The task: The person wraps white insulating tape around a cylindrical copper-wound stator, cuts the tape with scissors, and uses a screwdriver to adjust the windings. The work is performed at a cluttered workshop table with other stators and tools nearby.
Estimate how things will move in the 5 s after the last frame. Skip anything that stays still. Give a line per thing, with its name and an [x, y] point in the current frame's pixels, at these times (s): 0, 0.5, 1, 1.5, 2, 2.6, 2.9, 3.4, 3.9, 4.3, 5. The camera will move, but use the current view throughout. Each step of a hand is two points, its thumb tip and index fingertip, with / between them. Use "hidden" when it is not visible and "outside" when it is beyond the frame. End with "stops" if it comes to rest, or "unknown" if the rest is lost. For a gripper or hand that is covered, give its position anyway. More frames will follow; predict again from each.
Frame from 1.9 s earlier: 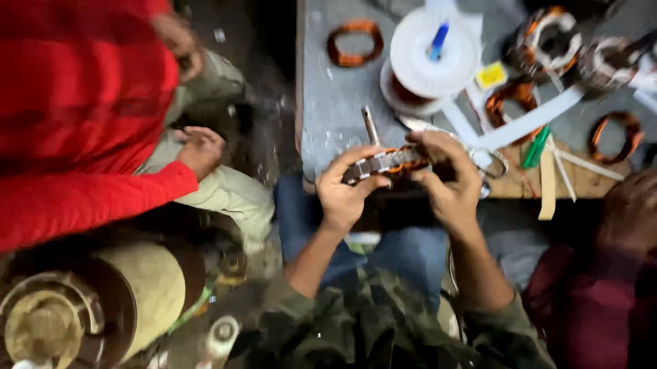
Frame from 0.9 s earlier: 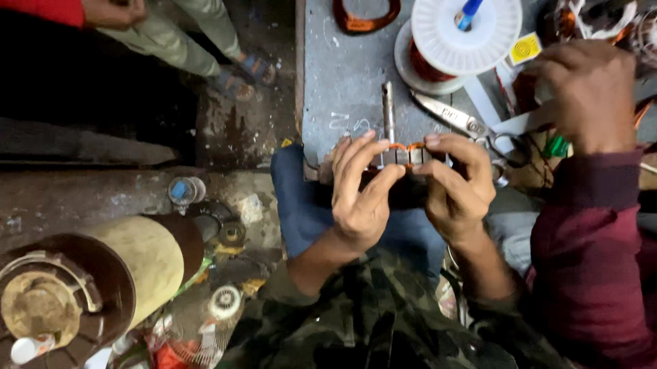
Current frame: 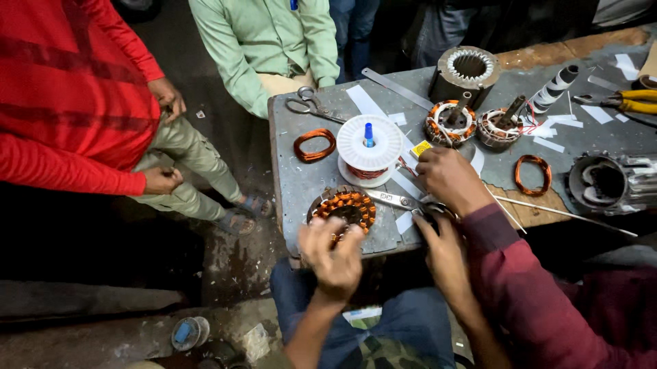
large steel scissors: [407, 203] [407, 203] [407, 197] [426, 194] [450, 215] [455, 213] [444, 272] [408, 260] [405, 257] [404, 254] [404, 264]
long white insulation strip: [476, 162] [476, 162] [476, 162] [476, 162] [453, 186] [444, 202] [428, 192] [422, 206] [419, 210] [413, 202] [409, 203]
left hand: [356, 232]/[357, 225] [402, 258]/[410, 231] [402, 247]/[404, 220] [394, 249]/[407, 220] [409, 249]/[415, 238] [402, 241]/[397, 227] [393, 239]/[389, 224] [392, 241]/[385, 226] [387, 241]/[382, 225] [386, 242]/[382, 228] [380, 241]/[378, 229]
right hand: [425, 181]/[425, 177] [406, 170]/[398, 138] [436, 223]/[420, 194] [441, 229]/[444, 193] [431, 243]/[443, 223] [424, 230]/[446, 213] [429, 298]/[442, 261] [412, 307]/[402, 262] [398, 300]/[397, 258] [395, 299]/[397, 259] [397, 309]/[398, 263]

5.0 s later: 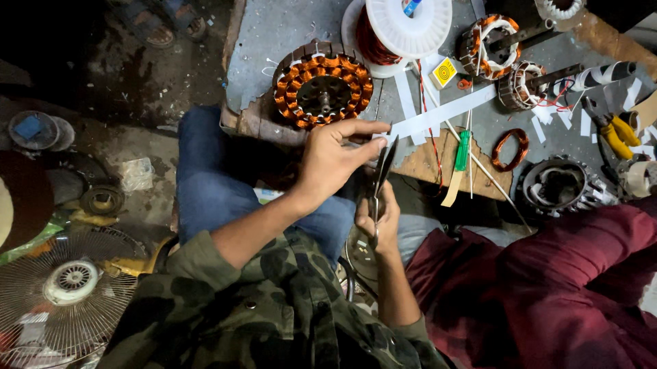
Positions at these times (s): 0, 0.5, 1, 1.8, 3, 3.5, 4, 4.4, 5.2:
copper-wound disc stator with shaft: [322, 87] [322, 87] [322, 87] [322, 87] [322, 87] [337, 92] [347, 128] [347, 132] [349, 139]
large steel scissors: [381, 176] [380, 172] [382, 167] [436, 129] [425, 128] stops
long white insulation strip: [438, 115] [437, 115] [436, 116] [465, 105] stops
small white insulation piece: hidden hidden hidden [373, 139] hidden [414, 172] [388, 146] [381, 143] [379, 146]
left hand: [380, 143]/[384, 126] [380, 146]/[384, 121] [378, 145]/[383, 124] [367, 141]/[374, 130] [372, 121]/[367, 87] [352, 80]/[354, 49] [361, 149]/[364, 102] [363, 154]/[366, 107] [365, 150]/[373, 117]
right hand: [354, 217]/[369, 170] [345, 210]/[367, 164] [350, 202]/[372, 163] [433, 169]/[451, 117] [434, 174]/[439, 172] [420, 178]/[430, 172] [385, 156]/[395, 151] [382, 146]/[387, 144] [374, 154]/[381, 147]

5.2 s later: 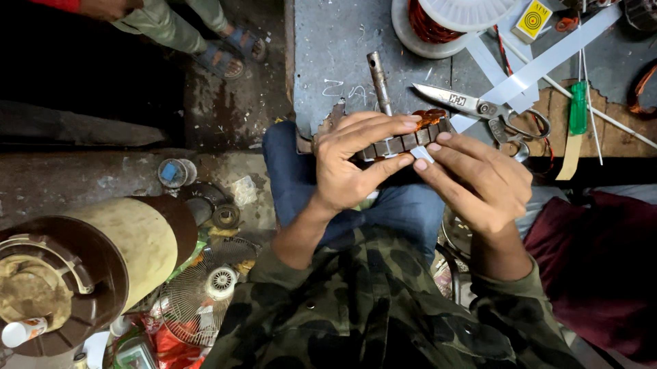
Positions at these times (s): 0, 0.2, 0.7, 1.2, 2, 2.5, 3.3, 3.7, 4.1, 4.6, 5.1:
copper-wound disc stator with shaft: [398, 138] [398, 138] [403, 138] [406, 129] [402, 142] [396, 158] [395, 158] [394, 153] [394, 121] [402, 115] [395, 117]
small white insulation piece: [421, 155] [421, 154] [424, 151] [434, 144] [421, 162] [414, 170] [410, 166] [410, 156] hidden hidden hidden
left hand: [408, 159]/[409, 125] [410, 159]/[409, 124] [407, 161]/[408, 121] [412, 147]/[416, 108] [406, 162]/[404, 126] [413, 186]/[405, 145] [412, 187]/[406, 147] [410, 180]/[402, 141] [400, 146]/[389, 106] [387, 135]/[386, 129] [387, 128]/[385, 121]
right hand: [417, 163]/[421, 158] [420, 162]/[420, 157] [429, 167]/[420, 153] [445, 175]/[436, 147] [428, 164]/[430, 154] [404, 171]/[423, 137] [404, 175]/[422, 140] [407, 165]/[421, 134] [432, 128]/[444, 115] [425, 126]/[430, 123] [428, 121]/[419, 120]

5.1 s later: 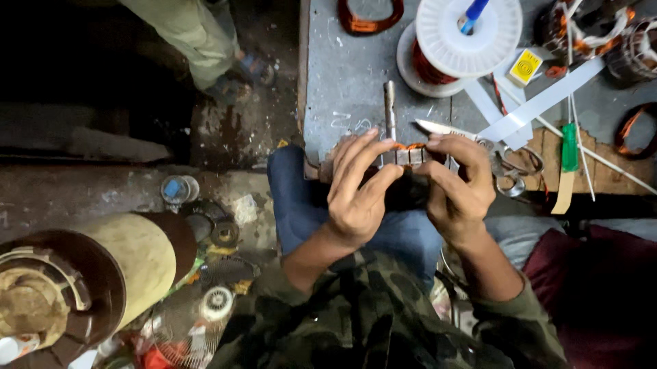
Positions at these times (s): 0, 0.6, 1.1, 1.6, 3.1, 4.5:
copper-wound disc stator with shaft: [400, 156] [400, 145] [384, 134] stops
large steel scissors: [487, 147] [487, 147] [487, 147] [544, 178] [473, 215] [459, 215]
long white insulation strip: [538, 105] [538, 105] [538, 105] [538, 105] [530, 137] [523, 138]
left hand: [396, 168]/[394, 163] [387, 146]/[387, 136] [390, 177]/[382, 172] [471, 222]/[485, 189] [471, 181]/[469, 156] [452, 185]/[455, 168]
right hand: [431, 162]/[424, 162] [479, 182]/[473, 156] [535, 209]/[523, 166] [553, 230]/[586, 191] [461, 267]/[461, 207] [436, 261]/[448, 201]

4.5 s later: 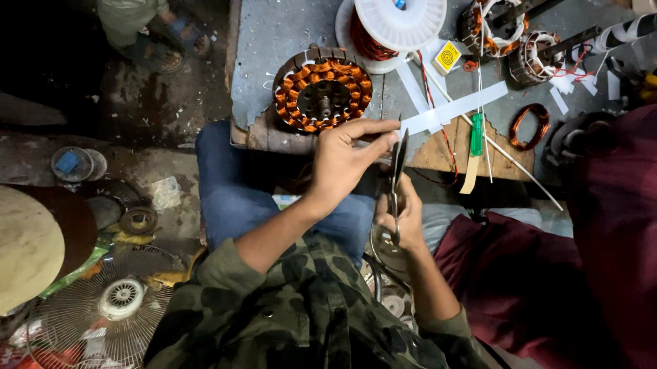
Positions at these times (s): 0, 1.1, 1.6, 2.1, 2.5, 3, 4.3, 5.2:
copper-wound disc stator with shaft: [322, 92] [322, 92] [322, 92] [322, 92] [323, 79] [345, 131] [350, 138] [354, 141]
large steel scissors: [396, 174] [416, 136] [429, 112] stops
long white insulation strip: [452, 110] [468, 104] stops
small white insulation piece: hidden [391, 156] [391, 152] [419, 154] [409, 154] [396, 155] [383, 144] [385, 146]
left hand: [391, 139]/[394, 123] [381, 158]/[387, 145] [383, 152]/[390, 138] [352, 88]/[334, 44] [337, 55]/[339, 23] [362, 151]/[364, 107] [363, 151]/[370, 118] [366, 152]/[376, 117]
right hand: [374, 218]/[386, 165] [409, 177]/[434, 131] [423, 177]/[414, 148] [423, 160]/[431, 152] [432, 165]/[438, 154] [398, 162]/[407, 158] [386, 154]/[387, 145] [389, 160]/[383, 141]

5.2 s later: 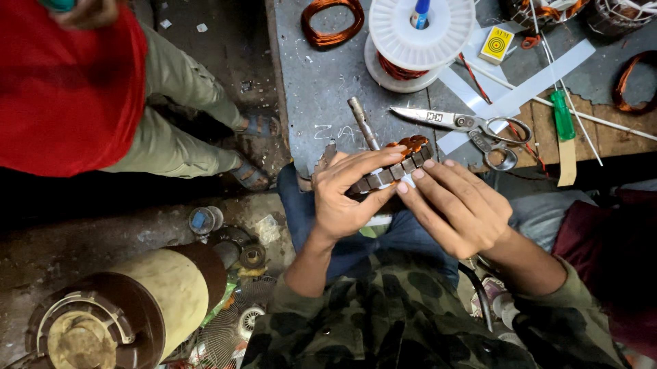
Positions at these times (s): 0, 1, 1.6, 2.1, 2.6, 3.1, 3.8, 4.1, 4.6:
copper-wound disc stator with shaft: [391, 168] [386, 181] [384, 186] [383, 190] [383, 190] [382, 191] [379, 190] [380, 190] [385, 166]
small white insulation piece: [408, 181] [406, 192] [400, 199] [397, 201] [396, 201] [394, 200] [392, 201] [393, 197] [396, 166]
left hand: [395, 186]/[394, 155] [404, 208]/[394, 164] [403, 212]/[390, 173] [401, 218]/[390, 178] [399, 219]/[387, 181] [396, 219]/[387, 181] [395, 222]/[383, 182] [395, 220]/[382, 181] [400, 185]/[368, 132]
right hand: [415, 193]/[403, 179] [402, 197]/[415, 158] [394, 203]/[405, 166] [392, 207]/[405, 173] [390, 209]/[406, 174] [389, 208]/[405, 174] [384, 213]/[402, 174] [385, 199]/[404, 174] [403, 177]/[414, 130]

